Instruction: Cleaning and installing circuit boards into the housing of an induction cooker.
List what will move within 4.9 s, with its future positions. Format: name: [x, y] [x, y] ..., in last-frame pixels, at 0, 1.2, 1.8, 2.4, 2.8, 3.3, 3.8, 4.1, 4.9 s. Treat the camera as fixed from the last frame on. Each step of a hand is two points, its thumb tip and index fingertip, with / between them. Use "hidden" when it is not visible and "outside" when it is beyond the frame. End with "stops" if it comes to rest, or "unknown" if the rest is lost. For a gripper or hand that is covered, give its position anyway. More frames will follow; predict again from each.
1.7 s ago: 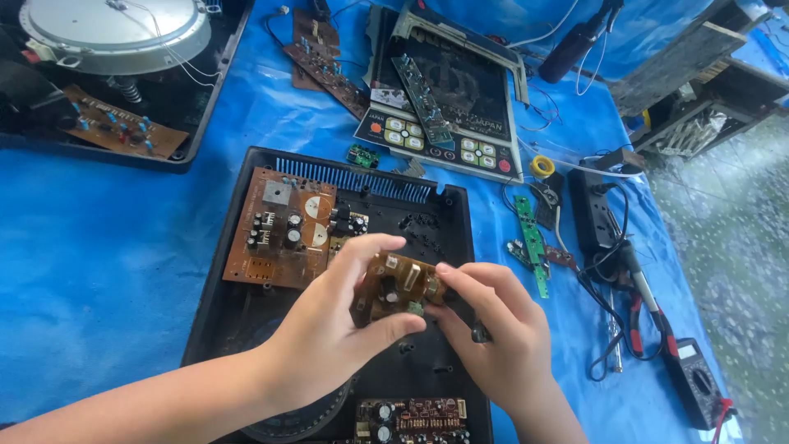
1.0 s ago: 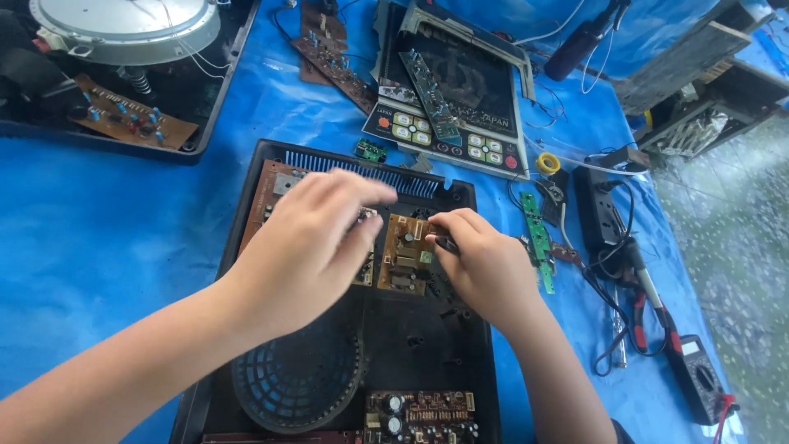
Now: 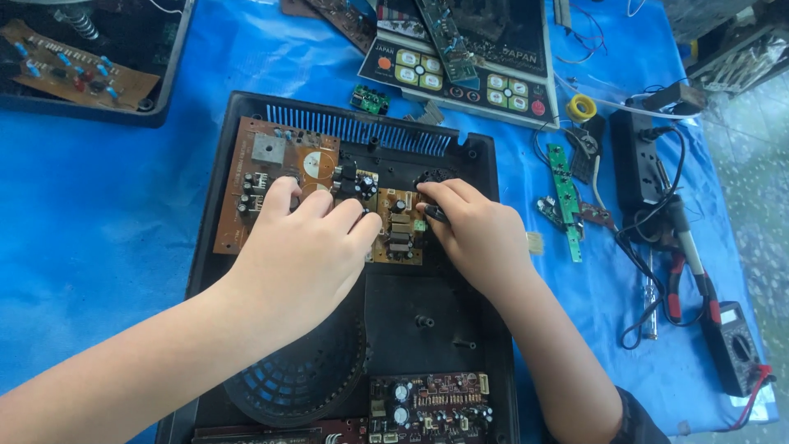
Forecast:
left hand: [357, 256]/[370, 220] [363, 256]/[370, 222] [361, 256]/[371, 221] [362, 254]/[372, 221] [362, 254]/[370, 221] [365, 274]/[374, 254] [360, 282]/[375, 255] [364, 280]/[375, 256] [369, 274]/[371, 261]

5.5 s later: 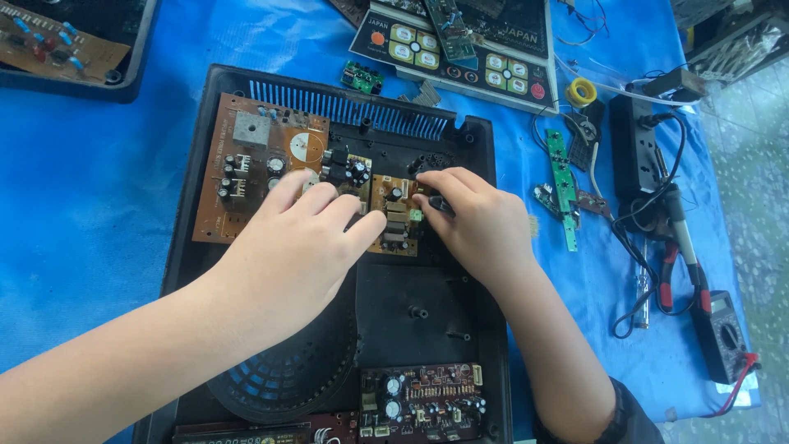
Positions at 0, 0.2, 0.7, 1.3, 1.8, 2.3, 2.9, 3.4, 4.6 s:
narrow yellow circuit board with black jacks: [350, 186] [351, 186] [349, 190] [347, 191] [338, 214] [338, 214] [348, 197] stops
left hand: [341, 250]/[373, 221] [328, 251]/[373, 225] [327, 254]/[365, 229] [335, 245]/[358, 236] [308, 176]/[331, 166] [312, 212]/[323, 195] [320, 251]/[343, 235] [328, 249]/[337, 242] [326, 249]/[348, 237]
right hand: [416, 201]/[421, 180] [416, 198]/[420, 179] [411, 201]/[418, 181] [411, 202]/[416, 186] [414, 202]/[417, 186] [411, 204]/[415, 188] [412, 208]/[417, 190] [415, 208]/[423, 194] [413, 206]/[424, 198]

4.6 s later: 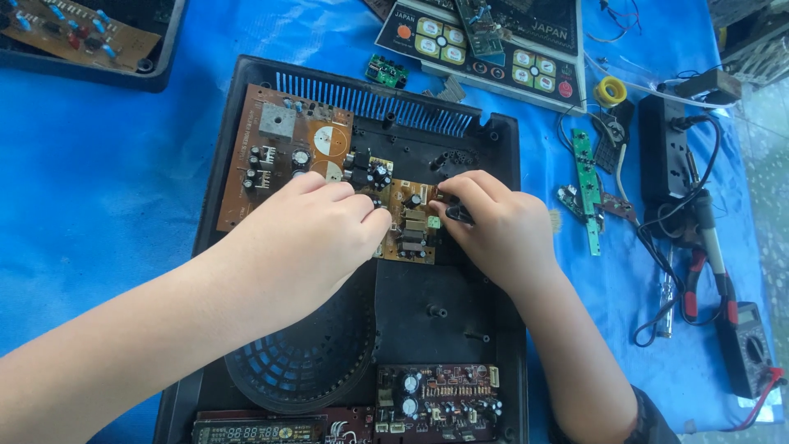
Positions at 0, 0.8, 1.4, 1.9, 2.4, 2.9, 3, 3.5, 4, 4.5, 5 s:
small amber circuit board with green connector: [413, 222] [414, 222] [414, 225] [415, 224] [414, 225] [414, 221] [415, 221] [415, 221] [506, 173] [549, 166] [539, 199]
small black-handled brush: [459, 213] [459, 215] [463, 214] [464, 213] [463, 213] [464, 212] [464, 212] [462, 213] [588, 193] hidden hidden
narrow yellow circuit board with black jacks: [374, 187] [374, 186] [375, 187] [375, 186] [374, 186] [377, 185] [377, 185] [376, 187] [377, 182] [380, 181] [381, 173]
left hand: [346, 244]/[368, 233] [381, 252]/[370, 233] [378, 261]/[381, 251] [377, 265]/[385, 248] [376, 264]/[381, 249] [379, 262]/[378, 251] [378, 264]/[380, 250] [361, 260]/[382, 247] [361, 237]/[402, 219] [374, 242]/[393, 229] [380, 232]/[392, 224]
right hand: [434, 204]/[446, 196] [436, 207]/[442, 193] [439, 202]/[444, 197] [437, 205]/[444, 194] [437, 203]/[448, 195] [439, 202]/[449, 192] [439, 203]/[447, 194] [438, 204]/[445, 189] [548, 161]/[554, 148] [546, 165]/[556, 209] [536, 196]/[555, 235]

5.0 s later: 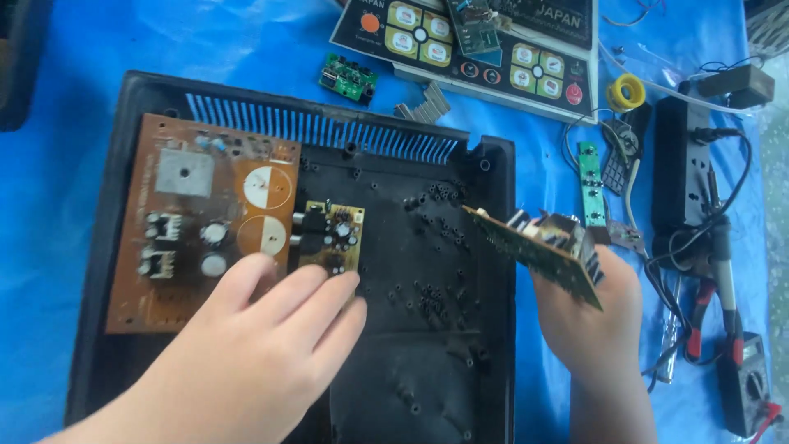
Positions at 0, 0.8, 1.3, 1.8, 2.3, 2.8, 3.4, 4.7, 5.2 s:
small amber circuit board with green connector: [538, 253] [519, 244] [472, 222] [455, 226] [454, 223] [446, 274] [394, 293] [398, 289] [391, 288]
small black-handled brush: hidden hidden [520, 267] [515, 264] [515, 263] [511, 280] [469, 291] [453, 298] [441, 290]
narrow yellow circuit board with black jacks: [332, 247] [330, 245] [337, 248] [349, 239] [354, 245] [338, 257] [333, 268] stops
left hand: [331, 327]/[349, 309] [330, 348]/[359, 306] [365, 361]/[394, 286] [412, 325]/[404, 266] [397, 335]/[386, 283] [336, 332]/[350, 306] [339, 350]/[357, 313] [291, 348]/[360, 304] [302, 339]/[367, 304]
right hand: [535, 250]/[556, 299] [524, 246]/[528, 223] [509, 244]/[505, 223] [501, 243]/[503, 230] [502, 244]/[504, 232] [487, 252]/[493, 233] [432, 280]/[443, 261] [441, 265]/[435, 252] [444, 259]/[427, 245]

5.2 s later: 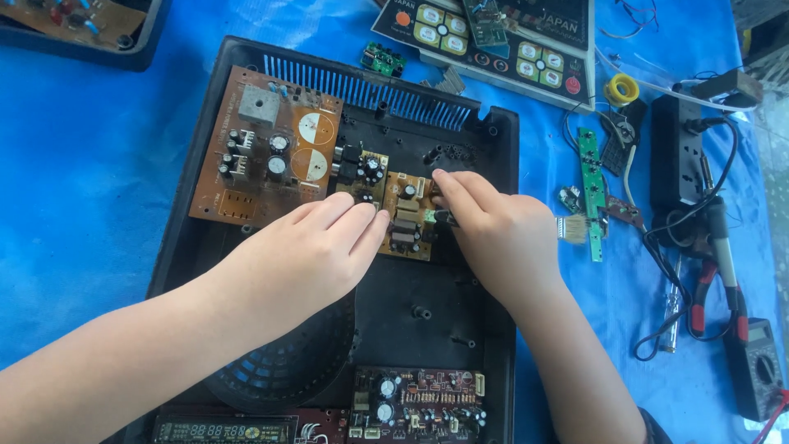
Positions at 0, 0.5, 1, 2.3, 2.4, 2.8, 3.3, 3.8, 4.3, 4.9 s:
small black-handled brush: [449, 218] [450, 219] [457, 217] [456, 213] [457, 212] [459, 211] [460, 211] [459, 206] [464, 208] [475, 204]
left hand: [331, 252]/[387, 218] [336, 254]/[379, 232] [348, 261]/[373, 249] [348, 259]/[376, 238] [348, 259]/[374, 239] [347, 255]/[373, 233] [351, 255]/[375, 230] [334, 257]/[376, 228] [306, 278]/[391, 221] [295, 198]/[326, 186]
right hand: [452, 193]/[439, 177] [459, 205]/[439, 180] [438, 206]/[440, 187] [432, 206]/[436, 178] [431, 208]/[437, 177] [438, 205]/[442, 181] [439, 204]/[442, 183] [440, 200]/[446, 179] [448, 196]/[453, 175] [455, 199]/[458, 175]

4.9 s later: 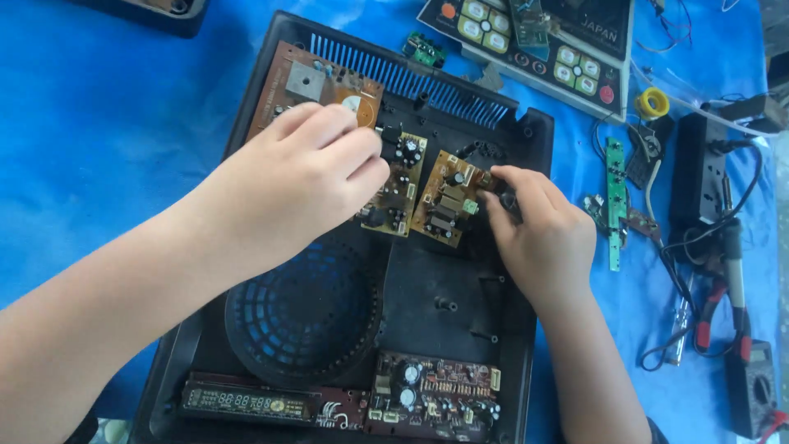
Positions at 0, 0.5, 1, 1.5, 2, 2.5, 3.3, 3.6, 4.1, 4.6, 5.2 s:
small black-handled brush: [510, 202] [507, 203] [507, 202] [504, 203] [503, 202] [504, 203] [507, 197] [496, 201] [500, 195] [495, 191] [495, 192]
narrow yellow circuit board with black jacks: [397, 183] [401, 178] [405, 174] stops
left hand: [338, 178]/[371, 170] [356, 218]/[403, 197] [358, 214]/[391, 201] [358, 224]/[401, 198] [375, 234]/[391, 206] [349, 225]/[385, 224] [347, 225]/[378, 225] [352, 225]/[380, 219] [362, 216]/[374, 223] [373, 220]/[385, 215] [388, 239]/[401, 232]
right hand: [490, 195]/[496, 172] [488, 196]/[494, 173] [486, 197]/[494, 173] [486, 197]/[495, 174] [485, 198]/[496, 174] [486, 196]/[495, 175] [484, 191]/[493, 169] [472, 196]/[477, 174] [474, 192]/[480, 171] stops

